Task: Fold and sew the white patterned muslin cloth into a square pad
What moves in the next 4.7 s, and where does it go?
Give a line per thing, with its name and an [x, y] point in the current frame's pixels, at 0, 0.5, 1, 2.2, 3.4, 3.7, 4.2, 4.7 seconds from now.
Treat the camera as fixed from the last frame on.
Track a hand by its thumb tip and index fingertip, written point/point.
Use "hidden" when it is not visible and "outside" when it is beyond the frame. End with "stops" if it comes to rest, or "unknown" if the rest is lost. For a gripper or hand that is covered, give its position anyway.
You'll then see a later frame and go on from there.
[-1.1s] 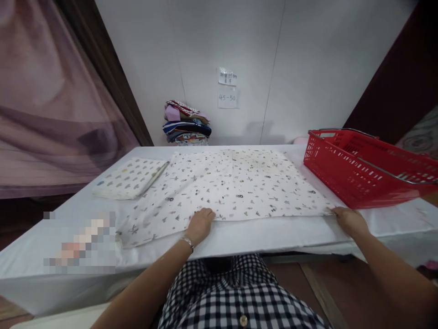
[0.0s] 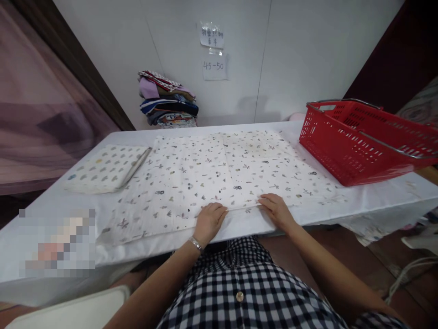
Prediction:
white patterned muslin cloth: [219, 166] [219, 169] [219, 167] [224, 171] [216, 173] [217, 171] [212, 160] [219, 162]
left hand: [227, 213]/[227, 211] [226, 214]/[226, 215] [229, 221]/[228, 219] [226, 227]/[227, 224] [108, 249]/[118, 236] [93, 255]/[105, 240] [204, 222]/[208, 215] [213, 223]/[217, 217]
right hand: [263, 206]/[257, 203] [263, 206]/[257, 205] [264, 210]/[257, 206] [240, 218]/[233, 218] [224, 226]/[214, 225] [219, 226]/[207, 226] [212, 224]/[214, 221] [266, 210]/[261, 207]

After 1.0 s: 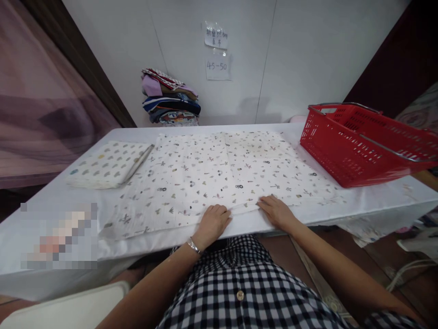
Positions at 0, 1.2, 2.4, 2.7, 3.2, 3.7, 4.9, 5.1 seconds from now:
white patterned muslin cloth: [221, 165] [226, 169] [219, 171] [219, 169] [215, 158] [222, 160] [225, 163] [227, 162]
left hand: [230, 218]/[229, 217] [228, 224]/[228, 221] [110, 243]/[120, 231] [95, 249]/[107, 234] [206, 219]/[209, 213] [214, 220]/[218, 214] [235, 214]/[233, 214] [235, 213]/[233, 214]
right hand: [265, 208]/[257, 205] [241, 216]/[234, 216] [225, 224]/[215, 223] [220, 223]/[208, 223] [213, 221]/[215, 219] [267, 209]/[262, 206] [297, 199]/[292, 199] unknown

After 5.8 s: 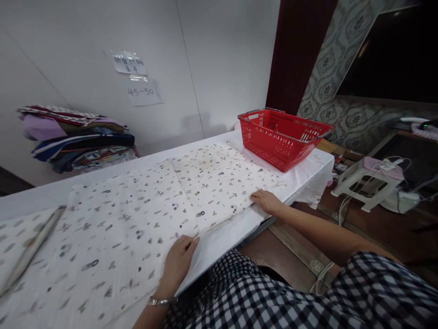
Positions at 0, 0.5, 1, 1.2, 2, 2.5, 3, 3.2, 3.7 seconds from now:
left hand: [198, 238]/[195, 250] [200, 241]/[199, 250] [210, 239]/[211, 235] [215, 233]/[217, 230] [219, 232]/[224, 226] [229, 233]/[232, 230] [228, 227]/[230, 226] [227, 227]/[229, 227] [226, 228]/[229, 231]
right hand: [256, 201]/[251, 202] [265, 198]/[254, 197] [261, 203]/[252, 202] [255, 205]/[247, 203] [253, 214]/[239, 210] [249, 211]/[241, 211] [247, 210]/[243, 212] [247, 212]/[244, 213] [248, 214]/[244, 216]

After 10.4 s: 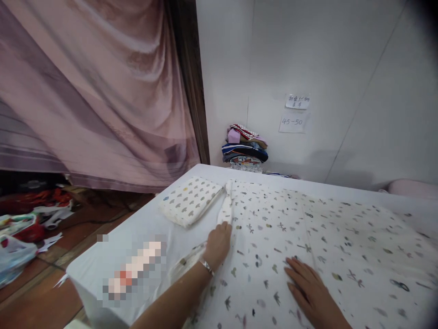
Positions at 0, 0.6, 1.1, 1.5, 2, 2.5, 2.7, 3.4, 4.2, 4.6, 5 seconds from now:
white patterned muslin cloth: [298, 234] [301, 234] [296, 229] [296, 229] [293, 244] [300, 256] [300, 256] [303, 267] [309, 266] [310, 264] [305, 254]
left hand: [225, 234]/[230, 232] [233, 196]/[230, 200] [224, 183]/[223, 182] [214, 188]/[211, 188] [189, 237]/[188, 234] [190, 255]/[190, 251] [189, 263]/[189, 258] [162, 277]/[162, 265] [170, 266]/[169, 272] unknown

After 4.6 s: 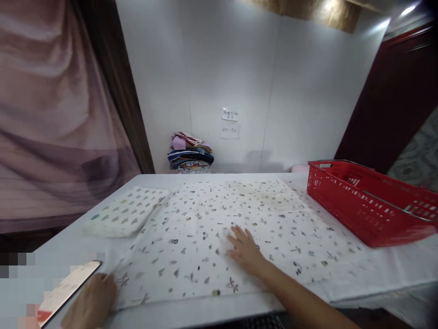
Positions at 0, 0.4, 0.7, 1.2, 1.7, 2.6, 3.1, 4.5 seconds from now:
right hand: [229, 252]/[227, 237] [244, 247]/[245, 234] [243, 251]/[244, 238] [252, 268]/[248, 254] [266, 294]/[259, 284] [267, 285]/[262, 285] [269, 288]/[264, 290] [249, 235]/[246, 222]

